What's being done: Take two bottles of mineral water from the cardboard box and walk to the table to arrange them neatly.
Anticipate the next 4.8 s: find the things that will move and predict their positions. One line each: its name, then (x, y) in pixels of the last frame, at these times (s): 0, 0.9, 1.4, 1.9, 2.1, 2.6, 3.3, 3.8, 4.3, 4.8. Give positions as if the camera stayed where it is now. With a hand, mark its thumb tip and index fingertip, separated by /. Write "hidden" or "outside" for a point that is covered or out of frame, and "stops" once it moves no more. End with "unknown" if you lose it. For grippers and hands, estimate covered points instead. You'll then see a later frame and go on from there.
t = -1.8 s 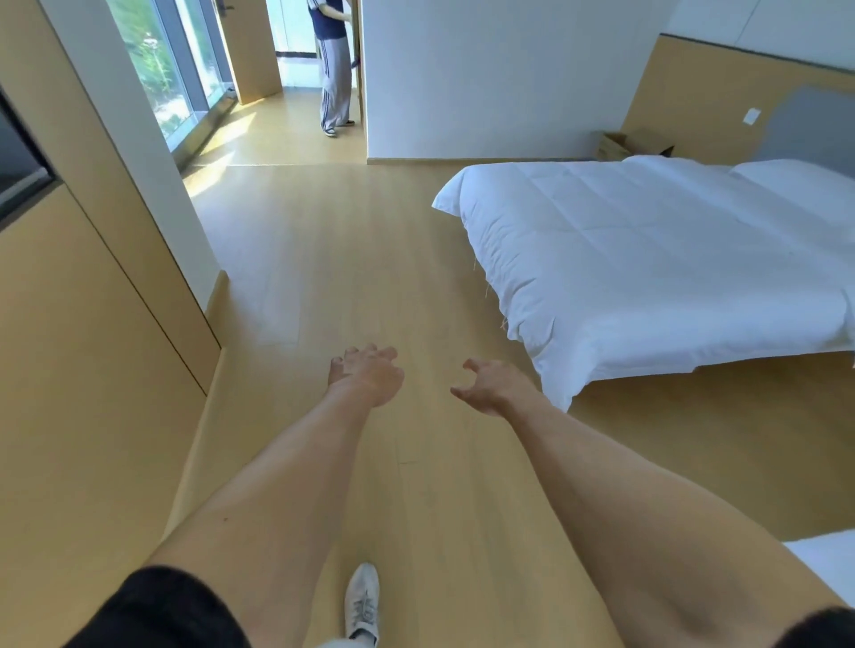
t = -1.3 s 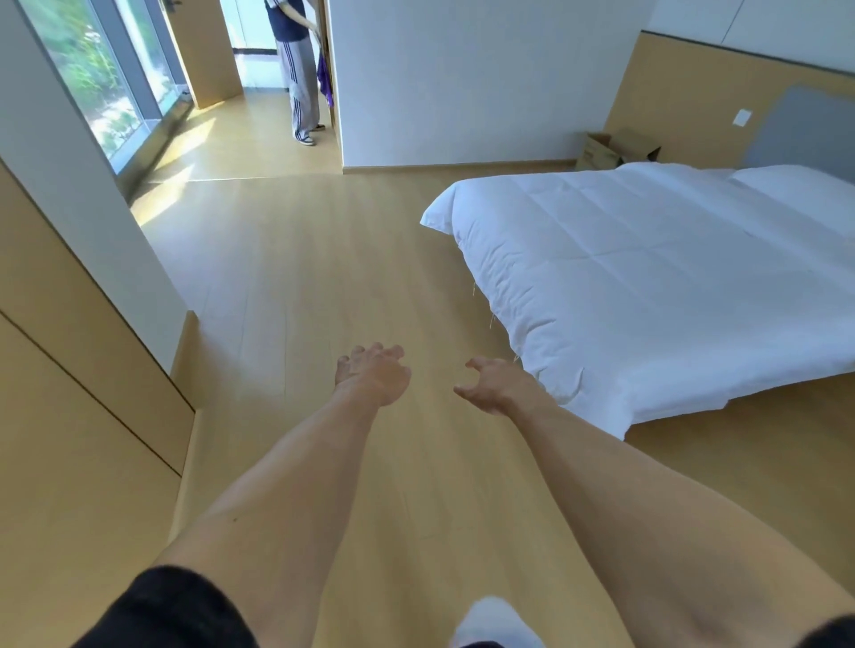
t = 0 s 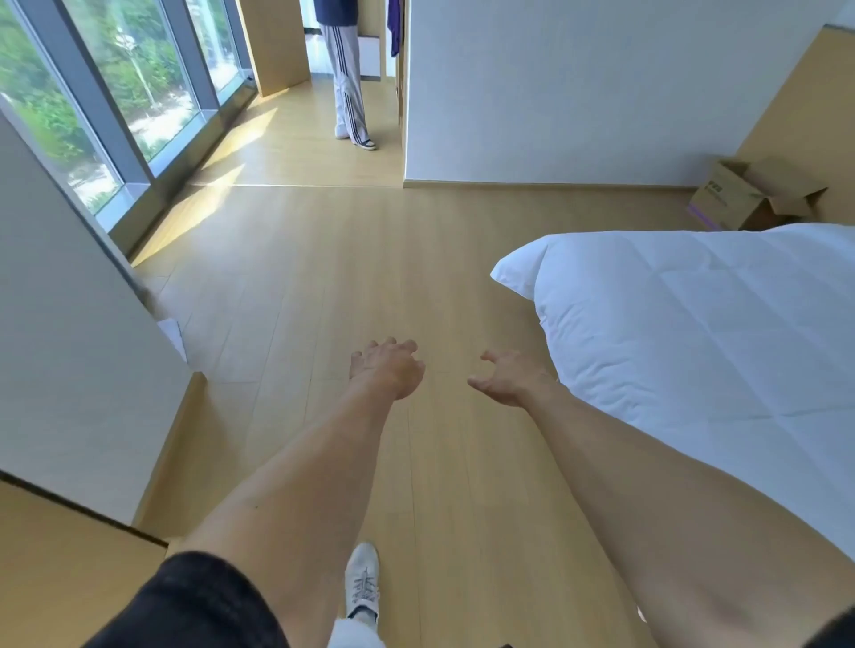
left hand: (419, 359)/(412, 346) (399, 199)/(395, 198) (420, 152)/(417, 154) (448, 124)/(450, 126) (464, 117)/(468, 118) (502, 112)/(506, 114) (573, 103)/(577, 105) (621, 94)/(626, 97) (662, 99)/(668, 100) (704, 97)/(709, 99)
right hand: (468, 376)/(482, 352) (429, 210)/(441, 207) (443, 161)/(452, 161) (466, 133)/(478, 136) (476, 123)/(488, 127) (512, 122)/(523, 128) (579, 112)/(590, 116) (628, 97)/(642, 101) (667, 104)/(682, 107) (708, 102)/(721, 106)

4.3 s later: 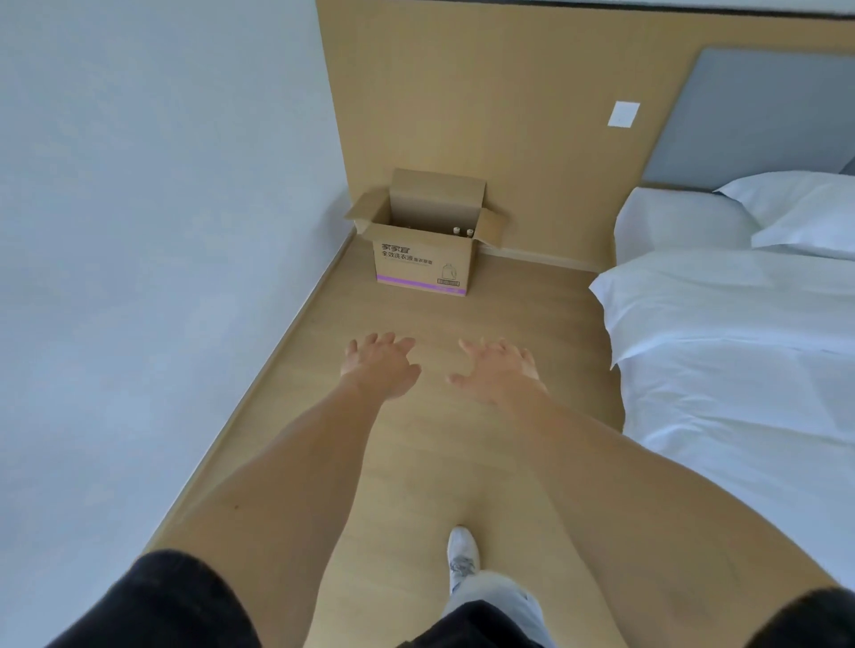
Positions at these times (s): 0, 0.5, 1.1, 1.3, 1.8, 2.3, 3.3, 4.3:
clear water bottle with white cap and red-white label: hidden hidden (394, 191) (394, 191) hidden hidden (403, 235) hidden
left hand: (416, 363)/(410, 338) (430, 255)/(425, 243) (414, 173)/(411, 172) (405, 163)/(407, 161) (406, 140)/(404, 137) (413, 148)/(411, 149) (400, 218)/(399, 218) (435, 235)/(438, 238)
right hand: (449, 374)/(463, 340) (453, 263)/(463, 247) (433, 176)/(447, 171) (425, 167)/(437, 163) (420, 142)/(431, 143) (426, 146)/(435, 148) (427, 213)/(436, 215) (441, 236)/(450, 237)

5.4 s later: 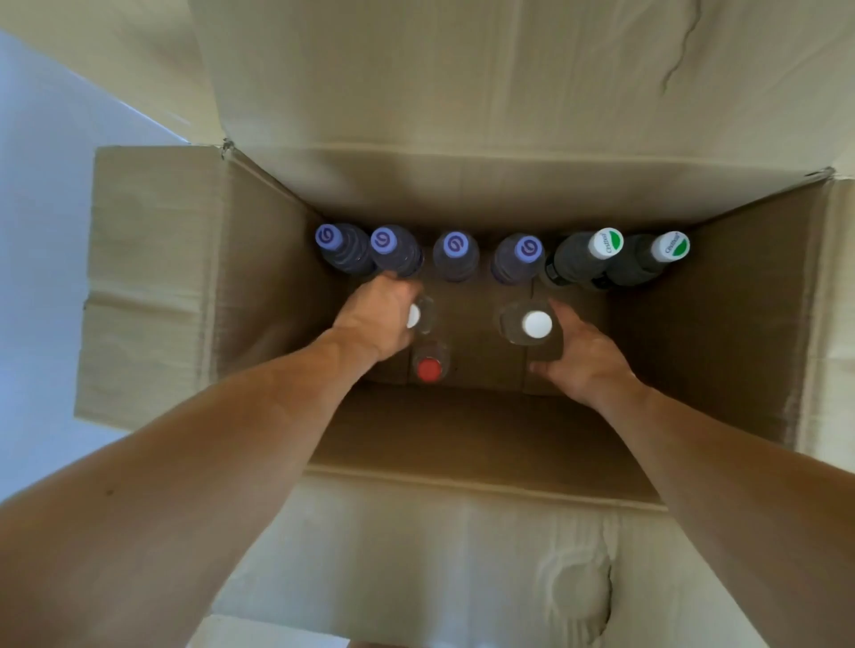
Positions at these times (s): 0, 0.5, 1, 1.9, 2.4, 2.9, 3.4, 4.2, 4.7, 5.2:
clear water bottle with white cap and red-white label: (525, 322) (527, 323) (627, 301) hidden hidden hidden hidden hidden hidden hidden
clear water bottle with white cap and red-white label: (418, 315) (472, 319) (537, 276) hidden hidden hidden hidden hidden hidden hidden
left hand: (408, 332)/(416, 295) (463, 342)/(467, 297) (548, 295)/(548, 235) unknown
right hand: (528, 368)/(552, 295) (518, 348)/(530, 299) (628, 298)/(626, 246) unknown

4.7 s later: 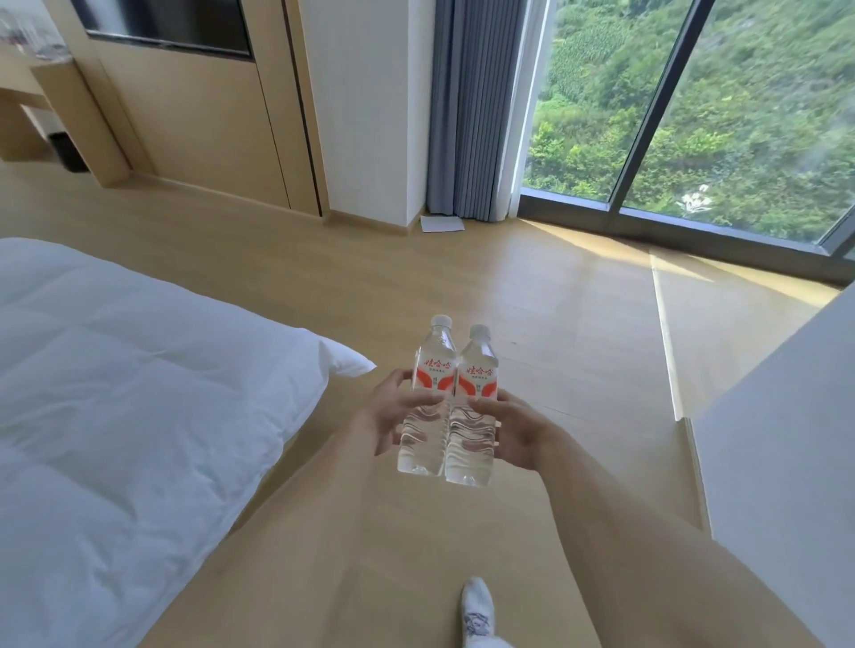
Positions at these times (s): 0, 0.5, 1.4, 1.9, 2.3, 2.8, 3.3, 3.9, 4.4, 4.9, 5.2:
clear water bottle with white cap and red-white label: (473, 408) (510, 308) (431, 193) (381, 170) (355, 151) (309, 139) (247, 123) (190, 113) (164, 103) (141, 96) (111, 88)
clear water bottle with white cap and red-white label: (429, 398) (476, 301) (406, 194) (359, 173) (337, 152) (293, 140) (230, 127) (174, 115) (148, 104) (125, 97) (94, 87)
left hand: (450, 401)/(430, 378) (495, 293)/(474, 290) (415, 188)/(407, 189) (366, 168)/(357, 170) (344, 146)/(332, 151) (299, 133)/(289, 138) (234, 120)/(226, 125) (179, 109)/(167, 112) (153, 97)/(140, 101) (130, 92)/(120, 96) (97, 80)/(90, 87)
right hand: (462, 408)/(461, 394) (503, 305)/(493, 304) (425, 191)/(423, 196) (377, 170)/(376, 174) (351, 150)/(350, 158) (306, 138)/(305, 145) (242, 121)/(244, 128) (186, 111)/(186, 118) (160, 99)/(160, 107) (136, 93)/(138, 101) (106, 86)/(109, 93)

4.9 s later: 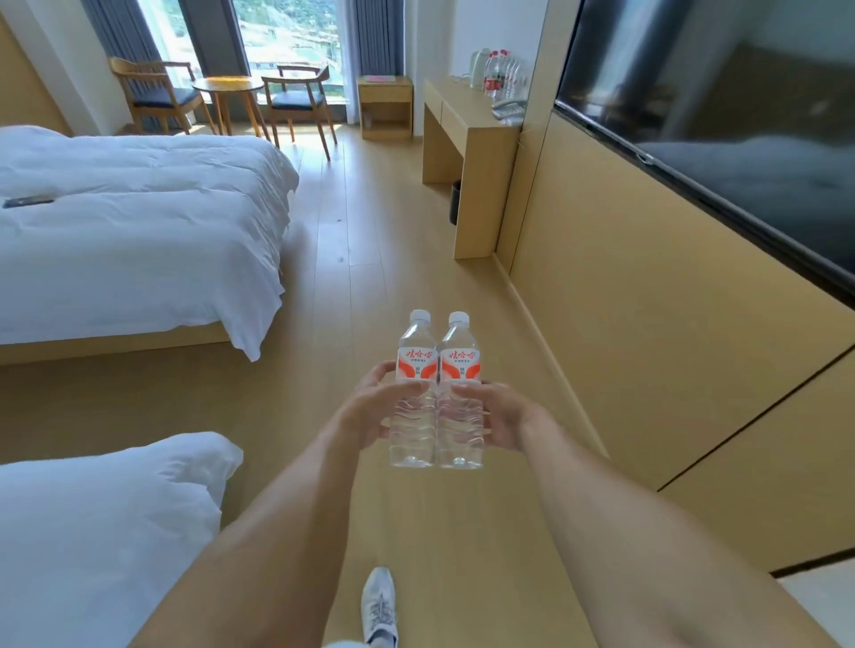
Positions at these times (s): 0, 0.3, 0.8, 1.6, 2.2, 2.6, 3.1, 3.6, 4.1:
clear water bottle with white cap and red-white label: (460, 391) (437, 308) (407, 244) (390, 166) (365, 132) (365, 125) (373, 106) (385, 100) (389, 89)
clear water bottle with white cap and red-white label: (415, 390) (399, 304) (371, 240) (363, 166) (342, 132) (345, 124) (356, 102) (369, 98) (375, 86)
left hand: (431, 390)/(416, 368) (410, 298)/(402, 289) (379, 237)/(374, 229) (370, 166)/(361, 157) (346, 131)/(343, 129) (349, 124)/(346, 121) (361, 101)/(356, 98) (373, 96)/(370, 95) (377, 83)/(377, 86)
right hand: (447, 393)/(447, 392) (424, 307)/(428, 311) (397, 241)/(401, 248) (384, 167)/(388, 165) (359, 132)/(366, 132) (358, 124)/(366, 125) (369, 104)/(373, 106) (380, 98)/(385, 101) (384, 87)/(390, 90)

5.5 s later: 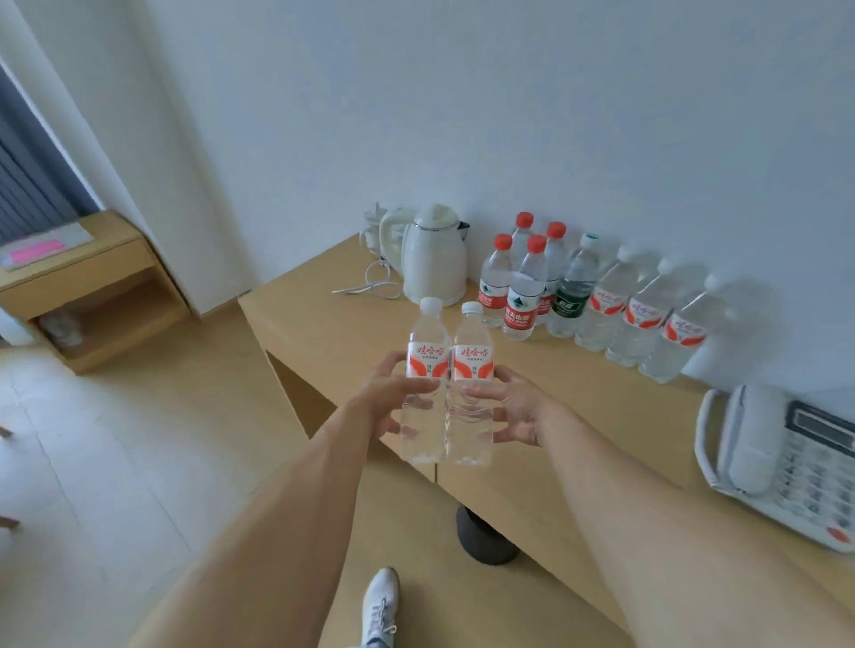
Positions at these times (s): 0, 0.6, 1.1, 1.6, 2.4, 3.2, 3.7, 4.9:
clear water bottle with white cap and red-white label: (470, 386) (563, 347) (569, 328) (581, 331) (581, 323) (583, 318) (589, 306) (584, 307)
clear water bottle with white cap and red-white label: (426, 382) (525, 323) (533, 314) (545, 317) (548, 309) (553, 290) stops
left hand: (440, 391)/(426, 360) (523, 345)/(532, 314) (529, 336)/(536, 298) (540, 336)/(547, 300) (542, 314)/(563, 270) (574, 266)/(592, 244) (572, 267)/(575, 247) (600, 214)/(596, 215)
right hand: (460, 395)/(466, 377) (546, 366)/(577, 338) (551, 350)/(581, 327) (563, 350)/(594, 323) (571, 327)/(602, 296) (584, 327)/(608, 295) (591, 313)/(613, 281) (646, 289)/(670, 284)

